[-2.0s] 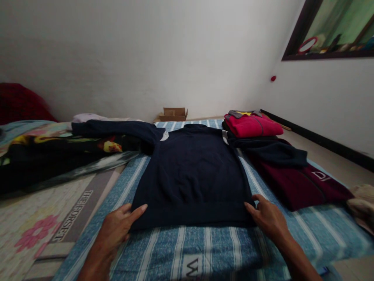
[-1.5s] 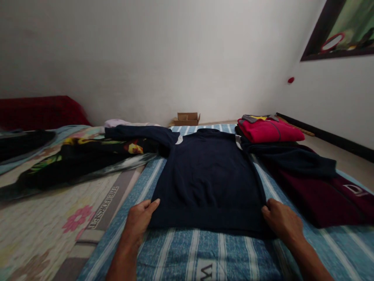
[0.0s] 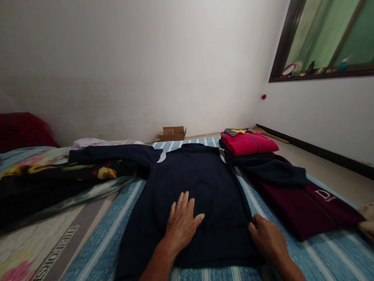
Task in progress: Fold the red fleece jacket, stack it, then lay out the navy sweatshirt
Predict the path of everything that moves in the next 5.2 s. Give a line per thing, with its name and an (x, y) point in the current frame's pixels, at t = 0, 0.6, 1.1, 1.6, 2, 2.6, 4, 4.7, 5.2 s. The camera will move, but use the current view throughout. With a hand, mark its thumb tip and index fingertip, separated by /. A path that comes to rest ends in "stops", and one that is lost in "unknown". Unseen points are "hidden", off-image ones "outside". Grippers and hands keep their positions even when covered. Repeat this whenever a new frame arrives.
right hand: (253, 223)/(254, 230) (254, 221)/(255, 226) (254, 216)/(256, 218) (255, 213)/(255, 214) (256, 215)/(255, 214) (233, 206)/(234, 202) (224, 207)/(234, 198) (224, 210)/(234, 200) (224, 210)/(234, 200)

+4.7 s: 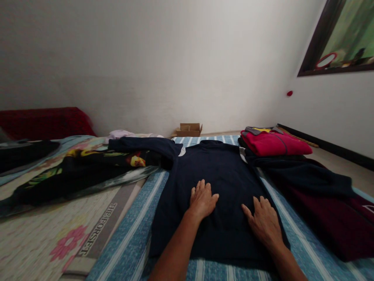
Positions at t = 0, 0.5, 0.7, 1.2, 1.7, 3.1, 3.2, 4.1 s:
left hand: (217, 194)/(209, 185) (201, 182)/(190, 177) (203, 182)/(192, 176) (202, 178)/(203, 177) (203, 178)/(204, 178) (202, 175)/(205, 176) (199, 171)/(202, 174) unknown

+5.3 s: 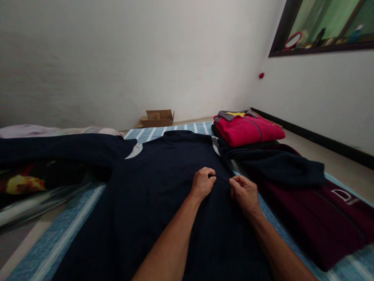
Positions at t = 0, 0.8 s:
left hand: (214, 178)/(217, 176) (218, 183)/(220, 184)

